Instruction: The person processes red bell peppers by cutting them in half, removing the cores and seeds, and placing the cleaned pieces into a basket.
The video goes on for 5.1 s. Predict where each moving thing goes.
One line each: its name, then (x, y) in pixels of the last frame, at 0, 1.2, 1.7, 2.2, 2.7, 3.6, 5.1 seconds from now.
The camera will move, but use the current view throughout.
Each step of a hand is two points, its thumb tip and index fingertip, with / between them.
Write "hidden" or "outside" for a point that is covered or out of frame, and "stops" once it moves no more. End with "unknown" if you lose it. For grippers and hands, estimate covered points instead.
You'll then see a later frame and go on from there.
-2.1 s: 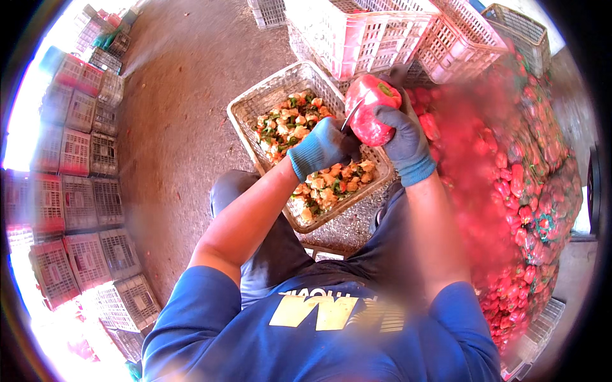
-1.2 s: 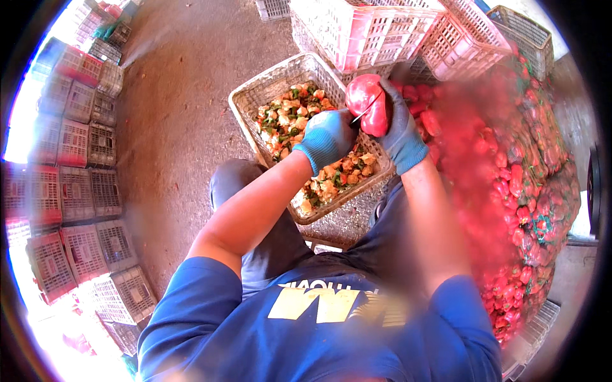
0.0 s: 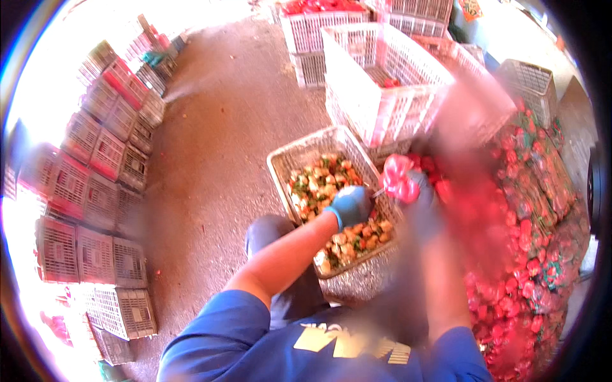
curved knife: (377, 194) (325, 156) (328, 160) (342, 179) (356, 104) (360, 167) (348, 164)
red bell pepper: (400, 179) (372, 187) (379, 194) (382, 211) (409, 178) (383, 178) (364, 195)
left hand: (364, 202)/(361, 205) (340, 166)/(339, 176) (332, 169)/(350, 173) (351, 192)/(353, 200) (376, 107)/(376, 107) (379, 177)/(375, 174) (364, 185)/(361, 181)
right hand: (405, 170)/(393, 167) (405, 198)/(378, 168) (428, 192)/(380, 181) (423, 222)/(382, 186) (426, 191)/(407, 152) (384, 176)/(391, 155) (375, 189)/(376, 184)

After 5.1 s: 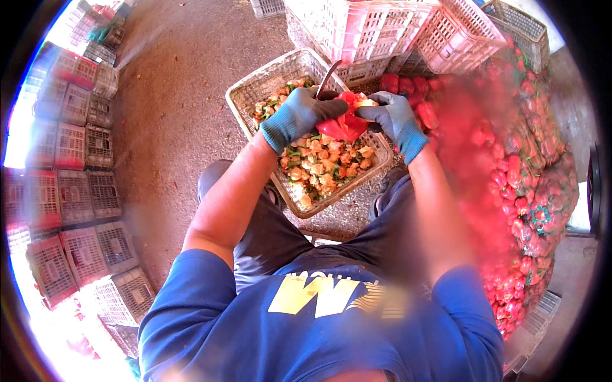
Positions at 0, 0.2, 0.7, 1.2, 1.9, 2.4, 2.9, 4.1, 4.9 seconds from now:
curved knife: (324, 82) (319, 80) (296, 78) outside (348, 89) (334, 74) (326, 71) (334, 74) (332, 81)
red bell pepper: (346, 117) (344, 115) (319, 111) outside hidden hidden hidden hidden hidden
left hand: (346, 105)/(341, 102) (341, 102)/(336, 101) (317, 100)/(313, 99) outside (367, 103)/(364, 88) (355, 93)/(351, 91) (346, 76)/(348, 87) (357, 89)/(356, 97) (348, 105)/(346, 105)
right hand: (359, 109)/(360, 104) (365, 103)/(365, 100) (393, 90)/(374, 85) (403, 82)/(379, 82) (376, 81)/(361, 101) (357, 104)/(353, 101) (359, 104)/(355, 99) (373, 85)/(366, 89) (372, 99)/(365, 109)

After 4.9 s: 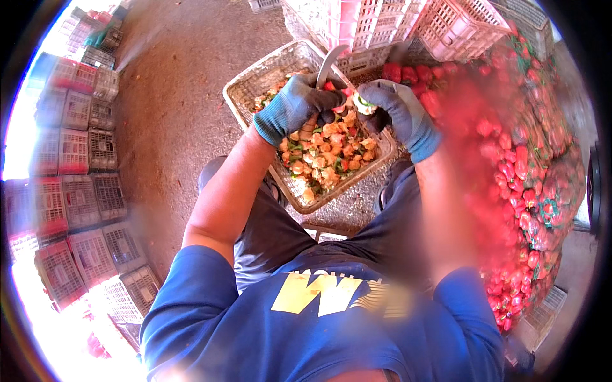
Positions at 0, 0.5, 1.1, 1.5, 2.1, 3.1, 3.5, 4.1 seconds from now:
curved knife: (324, 73) outside (282, 103) (279, 98) (288, 95) (294, 98) (301, 98) (362, 83)
red bell pepper: hidden hidden hidden hidden (431, 206) (429, 208) (417, 201) (418, 113)
left hand: (342, 97)/(341, 97) outside (285, 127)/(284, 124) (284, 112)/(282, 112) (285, 112)/(283, 112) (294, 112)/(287, 112) (302, 111)/(296, 109) (385, 104)/(380, 92)
right hand: (366, 90)/(361, 101) (341, 107)/(350, 107) (392, 80)/(395, 75) (473, 100)/(460, 102) (406, 221)/(410, 224) (423, 203)/(429, 211) (413, 203)/(415, 200) (424, 130)/(427, 112)

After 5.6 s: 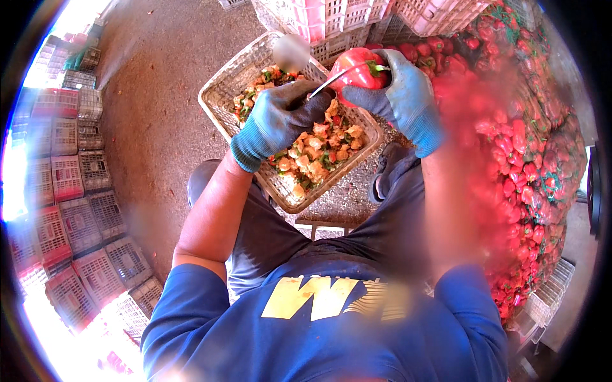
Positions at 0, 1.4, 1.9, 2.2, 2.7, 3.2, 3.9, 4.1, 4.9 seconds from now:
curved knife: (325, 84) (331, 100) (333, 89) (332, 97) (328, 105) (307, 80) (270, 60) (265, 63) (275, 64)
red bell pepper: (359, 74) (362, 78) (359, 71) (355, 75) (349, 76) (371, 63) (338, 103) (334, 108) (328, 74)
left hand: (326, 101)/(329, 93) (330, 114)/(328, 103) (340, 101)/(338, 98) (343, 106)/(339, 107) (344, 108)/(338, 116) (326, 102)/(318, 92) (291, 74)/(300, 92) (283, 70)/(301, 88) (299, 74)/(306, 71)
right hand: (348, 95)/(371, 56) (357, 85)/(375, 60) (373, 60)/(363, 71) (368, 61)/(360, 72) (363, 60)/(352, 76) (383, 50)/(372, 63) (360, 105)/(342, 108) (365, 120)/(326, 103) (348, 75)/(339, 50)

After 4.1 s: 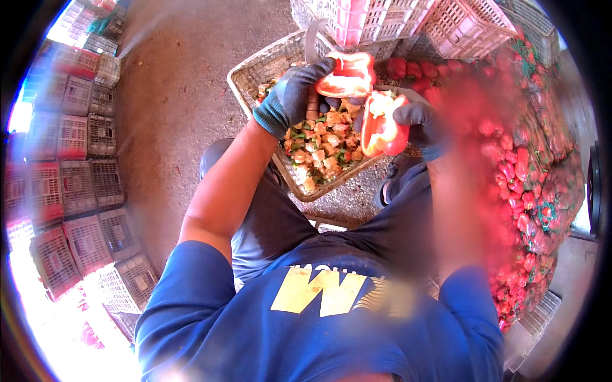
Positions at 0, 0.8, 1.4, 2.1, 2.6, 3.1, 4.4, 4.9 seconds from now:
curved knife: (311, 52) (318, 55) (334, 60) (332, 63) (333, 62) (313, 54) (319, 51) (292, 48)
red bell pepper: (368, 103) (365, 74) (365, 79) (351, 92) (350, 96) (335, 87) (339, 84) (326, 77)
left hand: (327, 61)/(338, 82) (340, 69)/(344, 68) (361, 71)/(355, 77) (349, 90)/(335, 77) (348, 93)/(337, 72) (329, 83)/(321, 63) (336, 82)/(325, 60) (316, 74)/(307, 61)
right hand: (398, 115)/(363, 97) (385, 76)/(379, 54) (368, 75)/(378, 63) (357, 88)/(375, 82) (359, 95)/(372, 93) (365, 93)/(359, 82) (349, 88)/(360, 87) (361, 73)/(363, 63)

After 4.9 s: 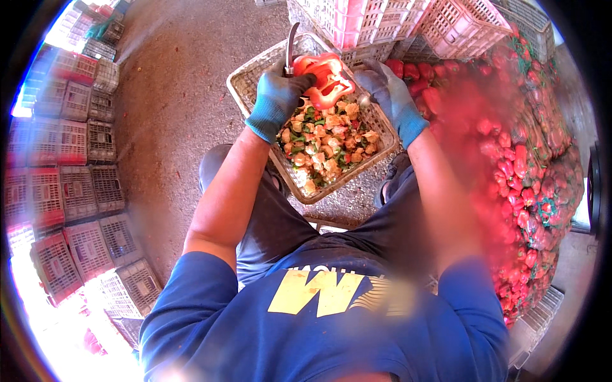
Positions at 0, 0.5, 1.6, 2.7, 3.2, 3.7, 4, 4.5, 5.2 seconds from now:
curved knife: (290, 53) (320, 64) (308, 51) (359, 82) (351, 84) (358, 91) (373, 102) (383, 92) (364, 88)
red bell pepper: (323, 80) (345, 96) outside hidden hidden hidden hidden hidden hidden
red bell pepper: hidden hidden (410, 135) (410, 135) (401, 134) (398, 142) (409, 119) (414, 72) (395, 69)
left hand: (313, 78)/(304, 65) (337, 93)/(332, 88) (315, 71)/(311, 65) (363, 101)/(356, 93) (359, 101)/(351, 93) (364, 108)/(357, 100) (380, 113)/(374, 114) (383, 108)/(389, 102) (360, 105)/(357, 105)
right hand: (358, 75)/(359, 66) (349, 86)/(341, 77) (444, 67)/(430, 64) (404, 197)/(407, 198) (404, 138)/(405, 124) (393, 143)/(404, 142) (418, 110)/(403, 114) (429, 68)/(412, 67) (396, 67)/(404, 61)

